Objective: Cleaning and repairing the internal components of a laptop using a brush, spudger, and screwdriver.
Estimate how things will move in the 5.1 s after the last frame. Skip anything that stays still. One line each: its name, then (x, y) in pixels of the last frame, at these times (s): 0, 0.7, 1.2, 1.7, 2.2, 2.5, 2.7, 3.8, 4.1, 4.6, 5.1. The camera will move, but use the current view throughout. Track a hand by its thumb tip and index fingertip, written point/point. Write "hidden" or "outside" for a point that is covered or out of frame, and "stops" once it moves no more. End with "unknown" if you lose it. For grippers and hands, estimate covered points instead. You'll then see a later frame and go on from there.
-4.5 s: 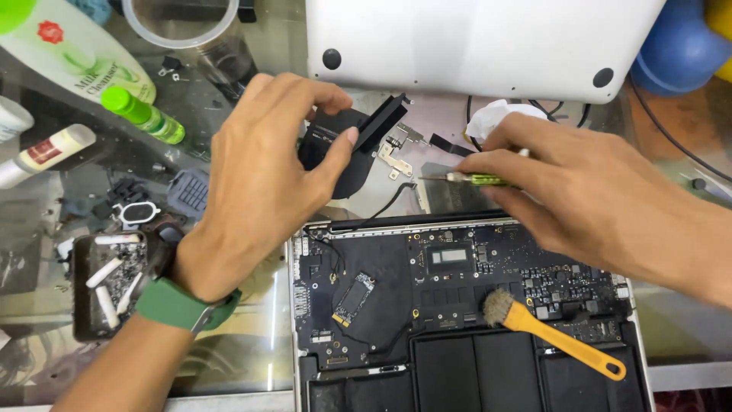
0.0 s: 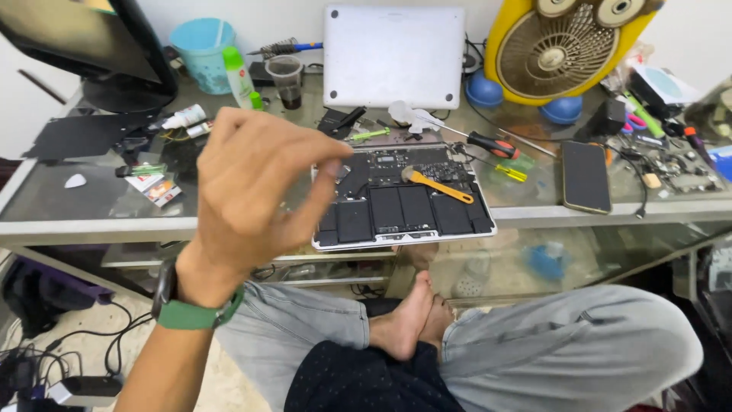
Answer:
orange-handled brush: (437, 185) (437, 185) (419, 179) (415, 179) (433, 158) (451, 154) (462, 152) (467, 144) (470, 146) stops
left hand: (336, 155)/(341, 153) (336, 139)/(334, 130) (327, 145)/(324, 144) (337, 162)/(334, 150) (320, 147)/(324, 140) (317, 145)/(320, 139) (316, 144)/(318, 139) (332, 158)/(332, 146) (320, 148)/(322, 138) (307, 145)/(306, 128) (305, 149)/(311, 147)

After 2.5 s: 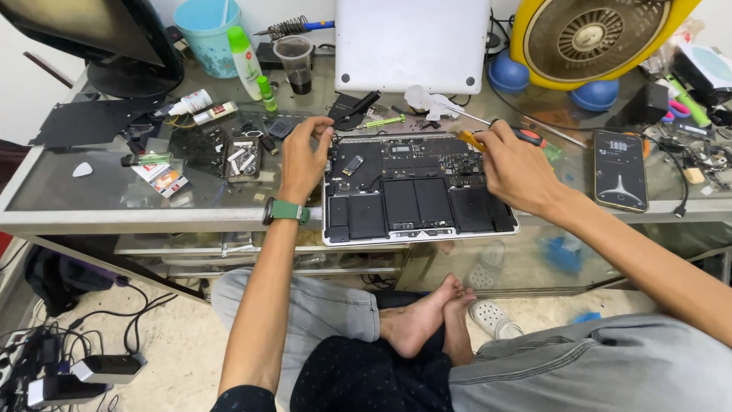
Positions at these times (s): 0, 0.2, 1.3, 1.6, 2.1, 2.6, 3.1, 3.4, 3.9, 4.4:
orange-handled brush: (476, 142) (488, 140) (495, 131) (497, 133) (495, 135) (493, 137) (494, 139) (493, 140) (454, 147) (380, 156)
left hand: (329, 130)/(332, 124) (328, 129)/(330, 123) (344, 144)/(344, 131) (332, 133)/(334, 122) (318, 130)/(317, 111) (316, 134)/(322, 132) (348, 145)/(340, 127) (338, 142)/(344, 134) (338, 151)/(346, 136) (340, 136)/(342, 133)
right hand: (487, 157)/(478, 142) (496, 152)/(489, 138) (505, 147)/(498, 132) (509, 149)/(500, 136) (507, 151)/(499, 137) (506, 153)/(497, 139) (506, 153)/(497, 140) (505, 155)/(494, 142) (490, 163)/(466, 139) (411, 161)/(392, 140)

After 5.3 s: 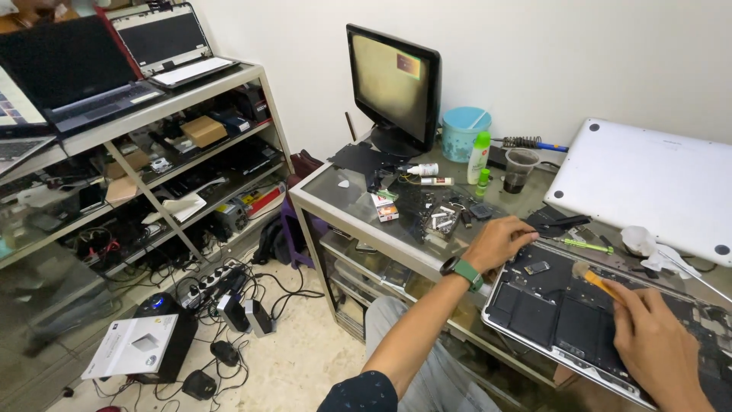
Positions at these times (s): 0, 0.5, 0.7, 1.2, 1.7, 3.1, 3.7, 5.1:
orange-handled brush: (603, 285) (600, 286) (599, 284) (597, 285) (597, 284) (617, 273) (599, 274) (606, 277)
left hand: (537, 237)/(535, 234) (533, 234)/(536, 228) (534, 234)/(536, 230) (544, 245)/(545, 241) (544, 245)/(546, 234) (597, 257)/(597, 248) (588, 251)/(593, 257) (584, 243)/(579, 270)
right hand: (617, 309)/(608, 282) (615, 307)/(604, 281) (614, 307)/(603, 280) (608, 308)/(603, 281) (608, 308)/(603, 282) (627, 305)/(627, 275) (603, 308)/(612, 282) (623, 297)/(627, 282)

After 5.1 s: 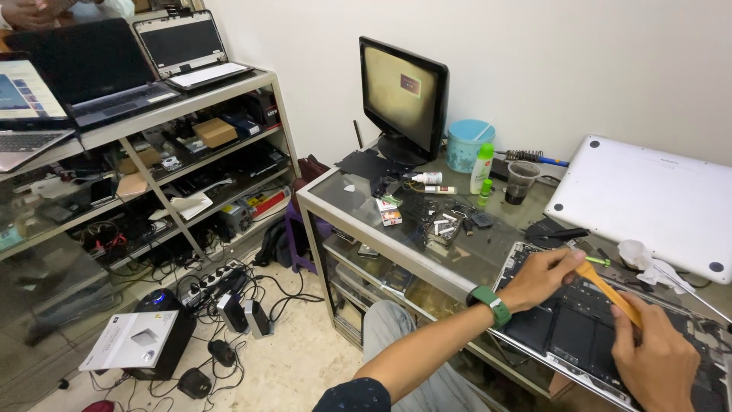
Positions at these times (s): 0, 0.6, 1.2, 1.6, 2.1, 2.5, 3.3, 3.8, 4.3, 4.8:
orange-handled brush: (604, 287) (605, 287) (607, 288) (603, 287) (606, 284) (605, 286) (622, 293) (613, 294) (604, 289) (600, 286)
left hand: (582, 253)/(578, 279) (581, 254)/(584, 272) (586, 260)/(585, 264) (581, 256)/(581, 264) (587, 265)/(594, 258) (587, 264)/(586, 260) (593, 270)/(597, 277) (587, 263)/(584, 280) (585, 258)/(570, 286) (585, 258)/(573, 285)
right hand: (620, 309)/(624, 294) (622, 307)/(626, 293) (620, 306)/(626, 291) (618, 307)/(625, 293) (636, 305)/(638, 309) (638, 305)/(642, 309) (638, 300)/(644, 307) (622, 303)/(635, 306) (624, 302)/(631, 308) (633, 302)/(633, 317)

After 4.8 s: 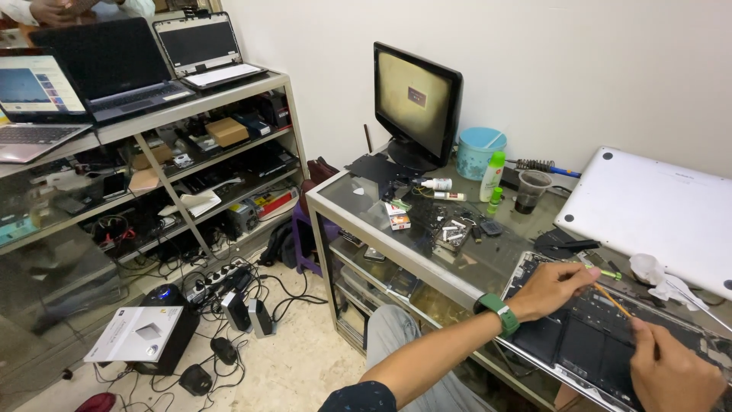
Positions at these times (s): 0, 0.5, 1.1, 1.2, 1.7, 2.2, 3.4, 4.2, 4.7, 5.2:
orange-handled brush: (611, 299) (619, 299) (612, 301) (617, 307) (614, 307) (613, 306) (625, 310) (613, 302) (517, 236) (507, 246)
left hand: (597, 270)/(584, 296) (601, 276)/(608, 278) (601, 277)/(598, 289) (600, 277)/(599, 287) (602, 277)/(602, 284) (599, 278)/(582, 285) (603, 280)/(602, 278) (609, 283)/(608, 272) (504, 218)/(498, 216) (495, 224)/(489, 224)
right hand: (644, 317)/(644, 332) (650, 318)/(642, 347) (636, 320)/(645, 355) (626, 321)/(646, 356) (620, 323)/(638, 332) (617, 325)/(629, 309) (624, 324)/(640, 319) (627, 325)/(623, 305) (627, 328)/(634, 312) (557, 293)/(549, 283)

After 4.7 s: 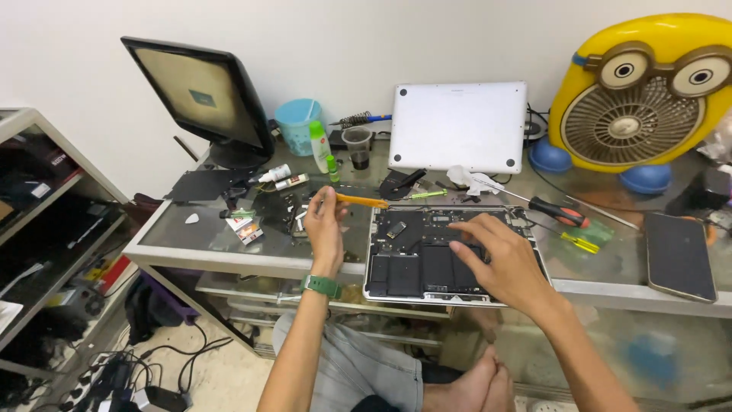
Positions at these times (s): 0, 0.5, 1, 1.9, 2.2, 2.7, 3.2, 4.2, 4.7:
orange-handled brush: (352, 200) (352, 210) (356, 204) (362, 208) (365, 208) (366, 207) (361, 211) (365, 206) (366, 206)
small wireless circuit card: (396, 230) (392, 230) (389, 230) (379, 230) (375, 230) (377, 225) (375, 226) (378, 229) (379, 232)
left hand: (333, 189)/(330, 188) (332, 196)/(330, 196) (339, 197)/(331, 198) (360, 211)/(356, 205) (364, 216)/(361, 211) (362, 218)/(362, 214) (367, 218)/(370, 213) (377, 217)/(374, 214) (378, 219)/(376, 217)
right hand: (450, 245)/(452, 229) (405, 233)/(397, 227) (395, 222)/(390, 223) (382, 218)/(377, 211) (382, 219)/(379, 210) (385, 218)/(381, 205) (382, 220)/(378, 210) stops

